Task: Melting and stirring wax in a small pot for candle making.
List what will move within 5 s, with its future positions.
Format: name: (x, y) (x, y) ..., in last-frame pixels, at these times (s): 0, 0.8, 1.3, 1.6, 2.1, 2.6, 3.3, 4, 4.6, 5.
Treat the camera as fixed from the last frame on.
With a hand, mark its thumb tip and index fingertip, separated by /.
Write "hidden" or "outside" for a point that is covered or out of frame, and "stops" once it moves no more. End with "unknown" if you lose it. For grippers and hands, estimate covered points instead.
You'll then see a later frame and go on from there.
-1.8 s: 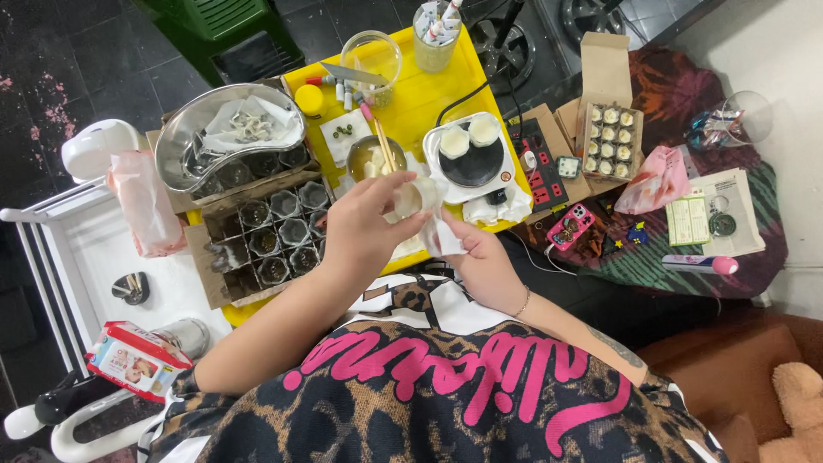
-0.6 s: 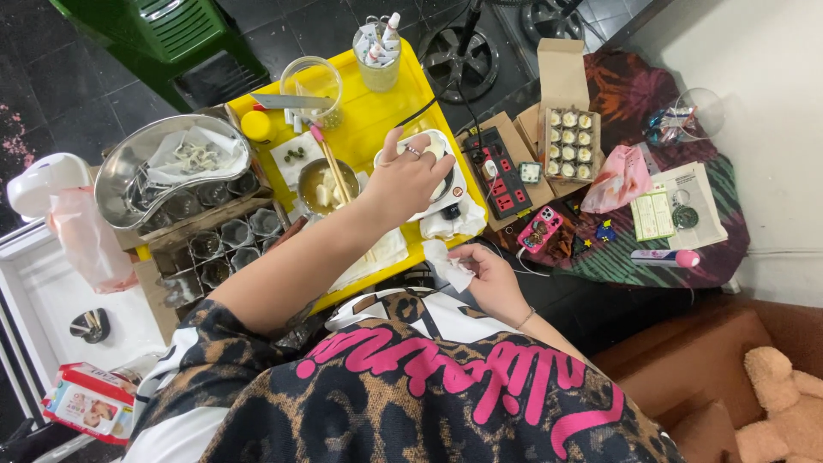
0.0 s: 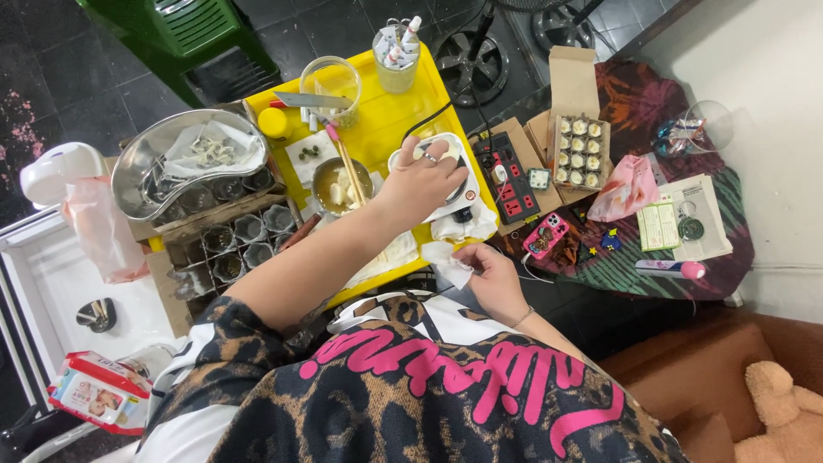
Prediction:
small glass of white wax: (440, 177) (424, 211) stops
crumpled white tissue: (447, 265) (416, 242) (379, 318) (379, 318) (379, 318) (379, 318) hidden hidden hidden hidden
red and white wet wipes pack: (102, 395) (102, 395) (102, 395) (102, 395) (164, 380) (165, 387) (180, 372) (178, 374) (184, 371) (185, 371)
left hand: (441, 192)/(456, 176) (302, 245)/(279, 217) (262, 294)/(242, 283) (185, 349)/(157, 347) (195, 349)/(158, 346) (196, 359)/(153, 345) (189, 378)/(154, 369) (189, 379)/(156, 373) (194, 381)/(163, 373) (199, 381)/(168, 372)
right hand: (457, 272)/(456, 258) (442, 240)/(430, 232) (356, 274)/(367, 264) (302, 333)/(304, 324) (234, 389)/(240, 379) (224, 375)/(233, 366) (215, 345)/(211, 340) (220, 348)/(210, 343) (225, 336)/(225, 333) (227, 332)/(222, 334)

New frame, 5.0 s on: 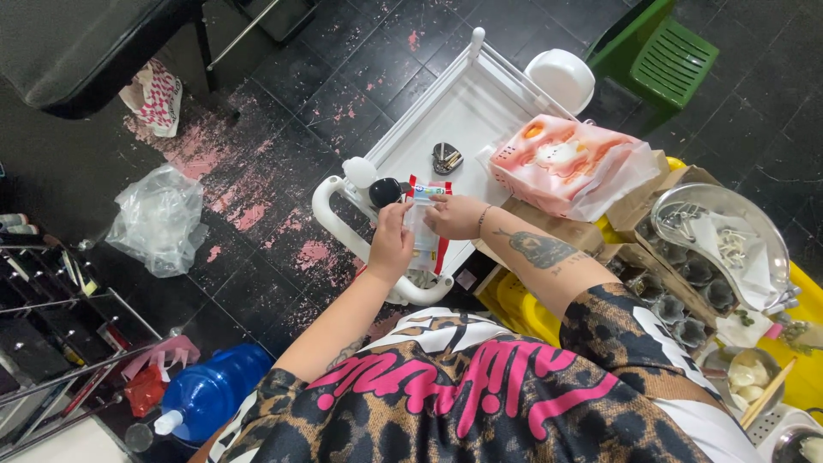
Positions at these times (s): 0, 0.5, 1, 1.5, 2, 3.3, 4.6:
red and white wet wipes pack: (427, 224) (426, 227) (428, 228) (431, 234) (429, 235) (450, 174) (450, 174)
white wet wipe: hidden hidden hidden (426, 218) (492, 223) (699, 388) (653, 344)
left hand: (406, 231)/(410, 203) (406, 234)/(409, 207) (412, 236)/(411, 208) (410, 237)/(410, 214) (437, 251)/(433, 222) (668, 356)/(669, 314) (623, 327)/(674, 272)
right hand: (440, 226)/(434, 221) (422, 226)/(432, 223) (427, 230)/(428, 228) (431, 221)/(437, 224) (547, 221)/(502, 189) (734, 429)/(730, 431) (696, 365)/(680, 350)

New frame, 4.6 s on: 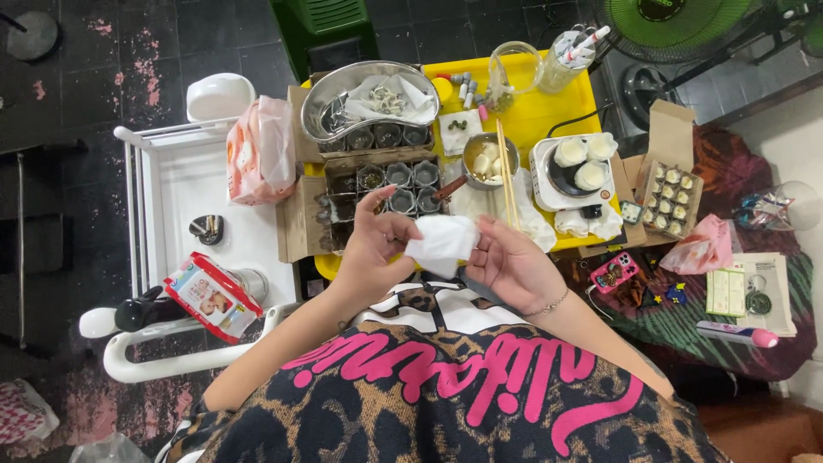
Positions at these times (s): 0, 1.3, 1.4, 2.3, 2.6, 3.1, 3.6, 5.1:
white wet wipe: (444, 243) (442, 263) (442, 264) (305, 235) (300, 250) (299, 252) (392, 235) (526, 248)
torn piece of white wet wipe: hidden hidden hidden (489, 240) (453, 270) (405, 259) hidden (434, 236)
left hand: (411, 258)/(392, 190) (434, 253)/(411, 192) (435, 255)/(413, 193) (272, 241)/(243, 180) (266, 257)/(243, 201) (266, 258)/(246, 202) (371, 246)/(365, 193) (514, 232)/(511, 181)
right hand: (487, 221)/(474, 219) (453, 264)/(458, 252) (454, 262)/(456, 251) (538, 226)/(528, 224) (472, 253)/(464, 252) (441, 244)/(431, 240) (461, 235)/(445, 230) (569, 236)/(504, 240)

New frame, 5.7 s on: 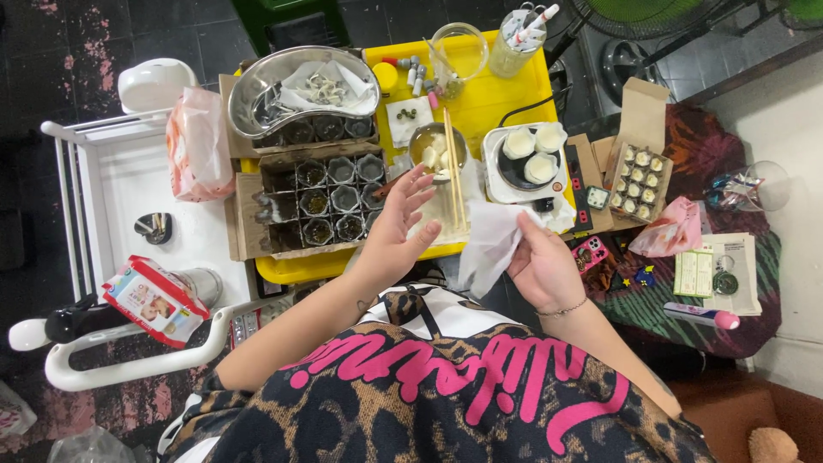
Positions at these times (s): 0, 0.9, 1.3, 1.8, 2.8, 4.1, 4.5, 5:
white wet wipe: (489, 244) (485, 241) (459, 204) (442, 257) (490, 239) (463, 242) (481, 223) (448, 239)
left hand: (441, 227)/(418, 168) (475, 273)/(453, 200) (424, 200)/(477, 242) (436, 229)/(445, 215) (449, 271)/(466, 227) (420, 201)/(426, 190) (403, 203)/(440, 196) (408, 205)/(452, 216)
right hand: (526, 215)/(506, 208) (487, 219)/(484, 235) (489, 214)/(478, 227) (434, 266)/(436, 233) (488, 218)/(475, 225) (494, 247)/(488, 234) (496, 218)/(508, 215) (461, 260)/(459, 246)

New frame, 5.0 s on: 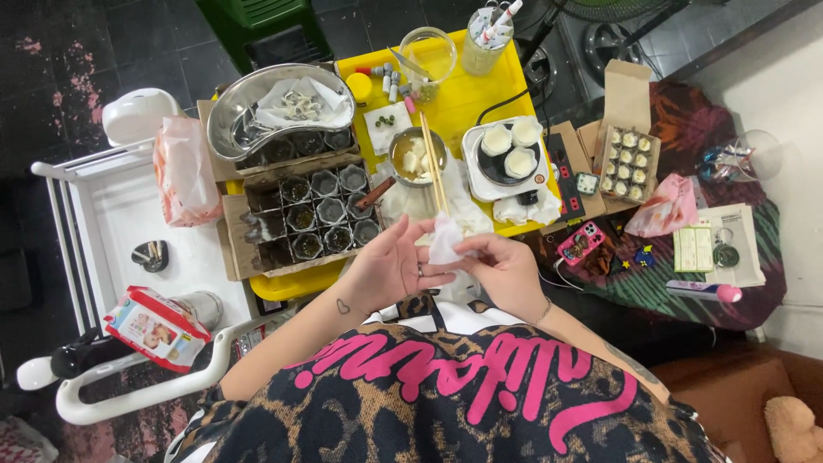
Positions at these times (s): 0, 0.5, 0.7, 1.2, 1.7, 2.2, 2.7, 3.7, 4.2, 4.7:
white wet wipe: (446, 243) (456, 261) (456, 258) (452, 262) (444, 244) (444, 217) (381, 232) hidden hidden hidden
pair of wooden chopsticks: (433, 167) (433, 167) (433, 167) (433, 167) (433, 167) (433, 167) (433, 167) (433, 167) (396, 177) (408, 184)
left hand: (404, 213)/(448, 220) (450, 260)/(448, 241) (441, 268)/(443, 257) (437, 269)/(438, 261) (440, 249)/(436, 243) (424, 212)/(463, 222) (354, 202)/(366, 200) (313, 281)/(310, 280) (330, 275)/(330, 273) (340, 260)/(337, 260)
right hand: (462, 262)/(458, 249) (471, 261)/(467, 246) (459, 271)/(461, 260) (455, 270)/(453, 259) (448, 254)/(449, 243) (415, 286)/(415, 235) (423, 273)/(407, 251) (445, 219)/(442, 214) (442, 214)/(415, 217) (446, 203)/(440, 197)

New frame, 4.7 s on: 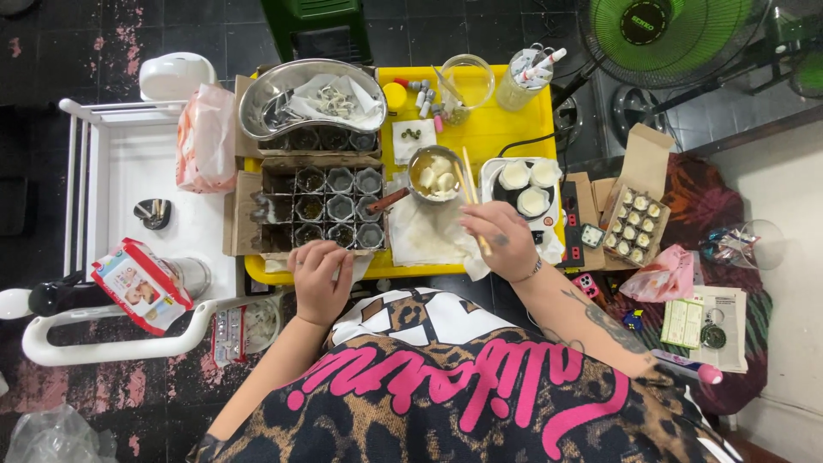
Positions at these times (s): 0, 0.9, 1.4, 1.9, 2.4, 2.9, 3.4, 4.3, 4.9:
pair of wooden chopsticks: (475, 199) (480, 205) (453, 203) (456, 212) (476, 201) (468, 191) (467, 182) (456, 163) (455, 173)
left hand: (350, 256)/(348, 255) (393, 210)/(373, 217) (394, 216)/(377, 223) stops
right hand: (467, 224)/(464, 218) (503, 208)/(494, 207) (468, 200)/(464, 202) (464, 209)/(461, 210) (485, 194)/(481, 199) (472, 185)/(475, 188) (470, 182)/(471, 186) (465, 153)/(460, 160) (451, 174)/(455, 173)

